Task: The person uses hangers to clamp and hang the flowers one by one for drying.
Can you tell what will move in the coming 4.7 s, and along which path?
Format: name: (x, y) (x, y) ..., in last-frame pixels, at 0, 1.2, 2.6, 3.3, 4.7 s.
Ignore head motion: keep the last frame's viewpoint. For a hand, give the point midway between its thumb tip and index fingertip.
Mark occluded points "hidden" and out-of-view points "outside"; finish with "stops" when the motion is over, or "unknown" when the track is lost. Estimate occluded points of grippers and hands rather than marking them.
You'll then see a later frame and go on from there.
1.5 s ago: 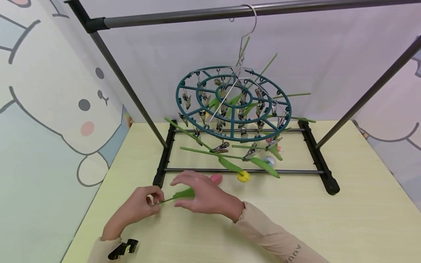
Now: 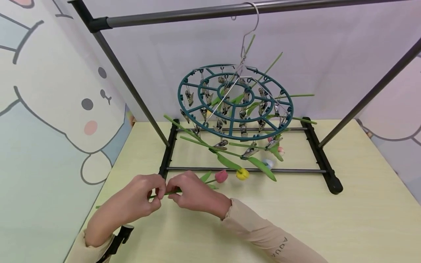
pink tulip with green stem: (171, 193) (175, 178) (179, 177) (172, 169) (170, 160)
left hand: (156, 201) (154, 180) (182, 182) (171, 172) (168, 159)
right hand: (164, 199) (176, 186) (183, 187) (186, 171) (195, 161)

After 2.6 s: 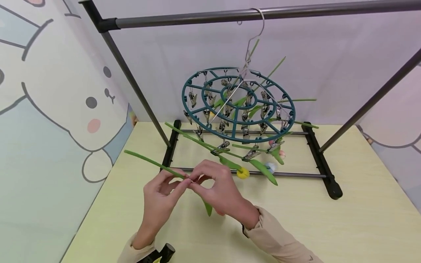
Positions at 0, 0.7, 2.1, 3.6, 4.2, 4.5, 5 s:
pink tulip with green stem: (182, 176) (174, 168) (173, 160) (176, 138) (181, 138) stops
left hand: (185, 181) (174, 171) (171, 159) (176, 138) (181, 139) (183, 140) (180, 140)
right hand: (185, 186) (189, 170) (197, 161) (194, 141) (193, 140) (189, 139) (196, 139)

